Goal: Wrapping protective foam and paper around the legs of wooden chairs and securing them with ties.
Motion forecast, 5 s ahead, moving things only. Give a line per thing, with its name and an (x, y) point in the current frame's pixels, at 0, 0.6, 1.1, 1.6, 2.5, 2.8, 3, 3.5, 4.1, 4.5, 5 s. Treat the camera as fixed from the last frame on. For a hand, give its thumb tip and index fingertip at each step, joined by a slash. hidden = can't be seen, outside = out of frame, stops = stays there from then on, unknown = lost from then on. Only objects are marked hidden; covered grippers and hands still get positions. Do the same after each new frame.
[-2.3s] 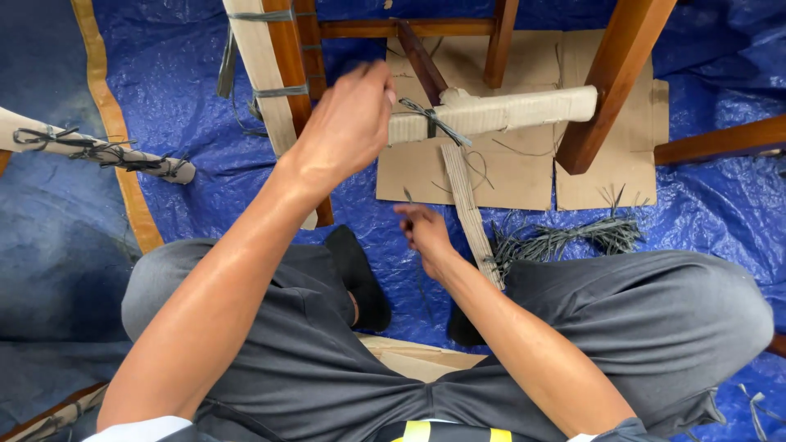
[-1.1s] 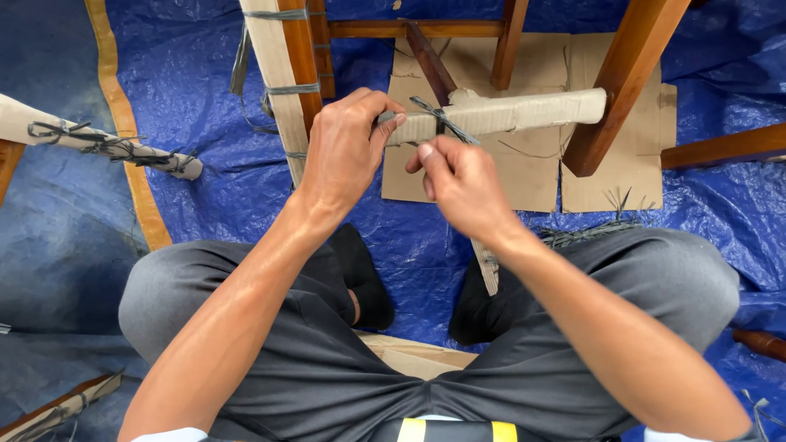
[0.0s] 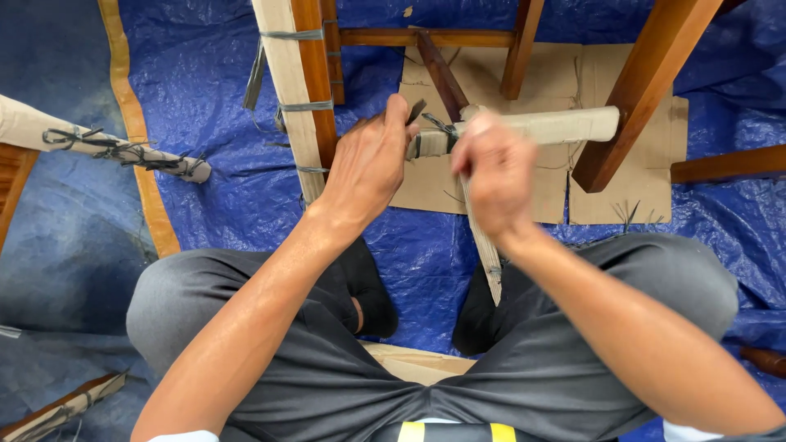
grey plastic tie strip: (416, 142) (416, 138) (430, 122) (412, 135) (418, 129) (419, 136) (412, 137) (414, 135) (418, 138) (416, 136) (410, 137)
left hand: (416, 123)/(398, 120) (414, 101)/(395, 102) (426, 136)/(431, 122) (410, 124)/(414, 116) (396, 139)/(392, 88) (413, 146)/(404, 104) (403, 134)/(412, 116) (395, 176)/(395, 175) (399, 183)/(397, 182) (399, 184)/(396, 180) (401, 119)/(392, 120)
right hand: (479, 126)/(461, 168) (416, 176)/(405, 189) (454, 98)/(449, 125) (419, 133)/(413, 120) (421, 131)/(438, 145) (435, 132)/(425, 118) (420, 128)/(421, 118) (432, 90)/(435, 85) (417, 123)/(427, 113) (411, 114)/(413, 117) (413, 129)/(415, 129)

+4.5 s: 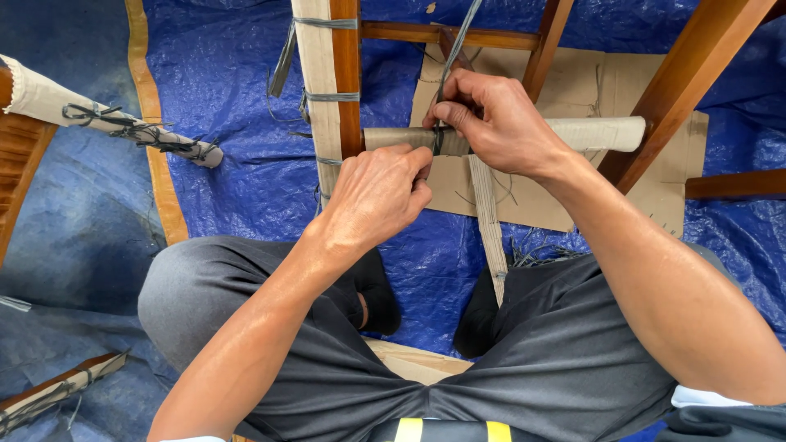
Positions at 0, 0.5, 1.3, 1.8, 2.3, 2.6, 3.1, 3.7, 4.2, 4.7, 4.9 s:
bundle of grey plastic ties: (544, 258) (544, 258) (544, 258) (544, 258) (544, 258) (544, 258) (544, 258) (544, 258) (544, 258) (599, 250) (681, 207)
left hand: (419, 178)/(416, 174) (427, 113)/(419, 113) (414, 128)/(416, 108) (432, 130)/(419, 95) (430, 128)/(419, 99) (425, 125)/(426, 115) (419, 151)/(412, 146) (425, 160)/(412, 152) (424, 147)/(415, 132) (420, 143)/(409, 136) (421, 142)/(410, 137)
right hand: (435, 110)/(437, 114) (436, 126)/(437, 126) (435, 128)/(446, 137) (449, 131)/(442, 120) (439, 123)/(449, 114) (440, 123)/(444, 113) (457, 105)/(465, 99) (543, 62)/(546, 61) (662, 199)/(644, 207) (590, 225)/(590, 236) (673, 198)/(662, 212)

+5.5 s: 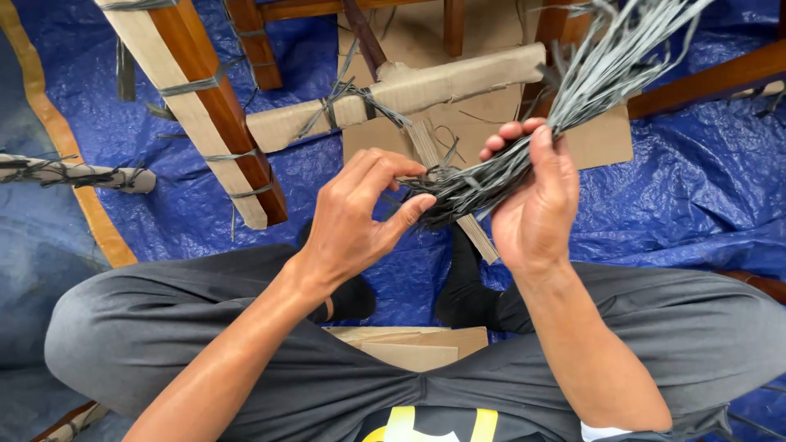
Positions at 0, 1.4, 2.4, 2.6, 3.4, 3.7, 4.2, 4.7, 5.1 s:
bundle of grey plastic ties: (540, 141) (459, 220) (373, 275) stops
grey plastic tie strip: hidden (240, 148) (325, 139) (313, 156) (290, 156) (295, 150) (292, 145) (289, 140) (286, 136)
left hand: (431, 199)/(417, 173) (217, 163)/(211, 163) (328, 165)/(324, 151) (326, 151)/(334, 140) (304, 178)/(323, 178) (283, 163)/(282, 169) (304, 100)/(309, 80) (316, 92)/(326, 91) (285, 111)/(272, 110)
right hand: (547, 131)/(530, 129) (475, 206)/(469, 207) (294, 34)/(306, 35) (299, 111)/(299, 110) (244, 120)/(287, 119) (314, 195)/(321, 195) (332, 121)/(340, 135) (313, 73)/(304, 77) (324, 212)/(345, 222)

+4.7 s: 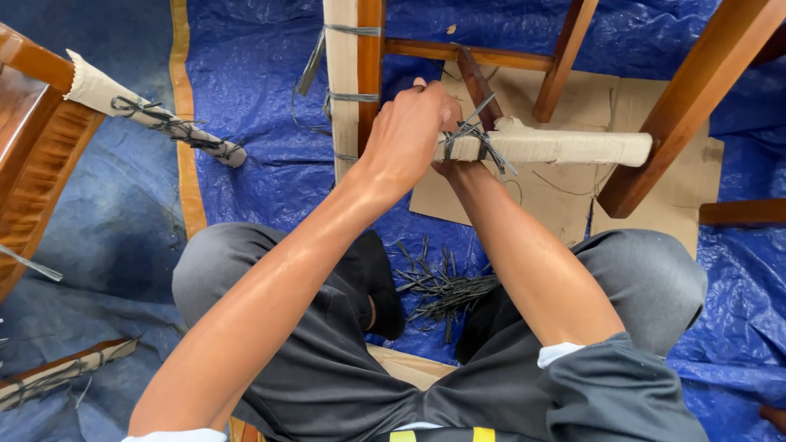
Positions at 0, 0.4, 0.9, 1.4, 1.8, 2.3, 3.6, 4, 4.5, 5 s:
grey plastic tie strip: (411, 155) (410, 151) (407, 123) (415, 149) (411, 152) (405, 148) (414, 144) (410, 149) (409, 147) (406, 143)
left hand: (438, 120)/(445, 120) (425, 130)/(412, 127) (413, 120)/(406, 114) (394, 171)/(387, 146) (410, 211)/(403, 183) (426, 203)/(408, 167) (389, 148)/(390, 132) (393, 194)/(404, 182) (396, 158)/(393, 150) (408, 110)/(395, 95)
right hand: (424, 102)/(415, 103) (415, 224)/(429, 239) (408, 137)/(406, 121) (417, 116)/(420, 118) (413, 114)/(416, 120) (403, 128)/(408, 128) (406, 129)/(410, 129) (410, 124)/(414, 120) (398, 131)/(410, 121) (404, 143)/(409, 144)

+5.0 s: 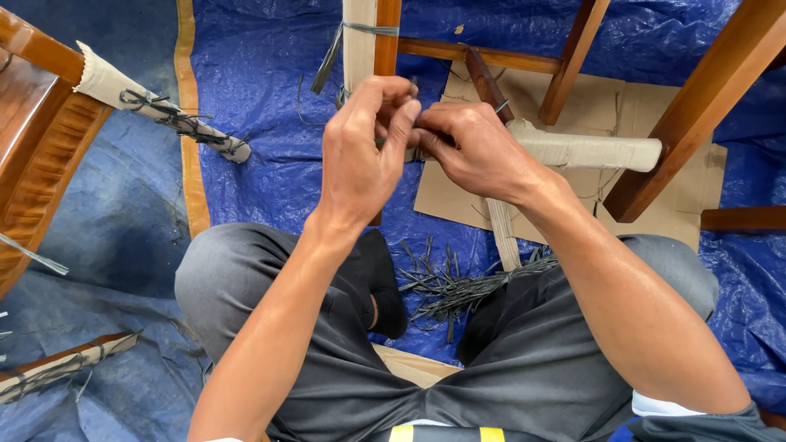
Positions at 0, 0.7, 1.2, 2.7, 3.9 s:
grey plastic tie strip: (416, 138) (424, 148) (420, 139) (410, 140) (431, 129)
left hand: (420, 104)/(409, 90) (372, 114)/(379, 106) (412, 140)/(412, 107) (423, 199)/(409, 208) (422, 127)/(417, 127)
right hand: (414, 138)/(419, 140) (421, 136)/(433, 147) (432, 132)/(428, 120) (417, 159)/(413, 145) (441, 126)/(441, 128)

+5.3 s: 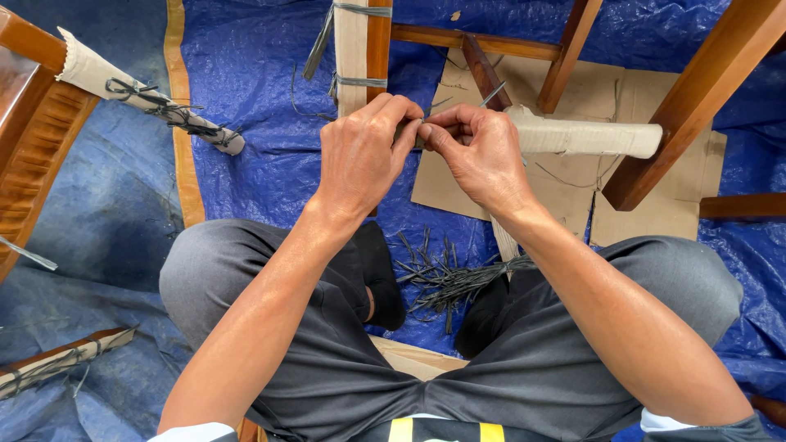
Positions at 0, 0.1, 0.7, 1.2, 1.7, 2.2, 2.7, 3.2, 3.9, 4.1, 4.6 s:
grey plastic tie strip: (422, 124) (421, 123) (422, 125) (422, 125) (419, 126) (427, 128) (394, 153) stops
left hand: (419, 123)/(413, 115) (418, 119)/(414, 116) (417, 133)/(407, 124) (415, 134)/(409, 125) (404, 130)/(400, 128) (402, 146)/(403, 140) (378, 168)/(375, 145) (283, 229)/(282, 216) (305, 115)/(304, 100) (325, 47)/(329, 31) (314, 72)/(324, 66)
right hand: (425, 128)/(425, 125) (426, 128)/(422, 125) (428, 124)/(425, 132) (427, 123)/(424, 128) (444, 118)/(450, 114) (478, 103)/(486, 101) (533, 92)/(535, 89) (528, 88)/(528, 90) (502, 95)/(503, 93) (493, 96)/(494, 91) (483, 126)/(465, 133)

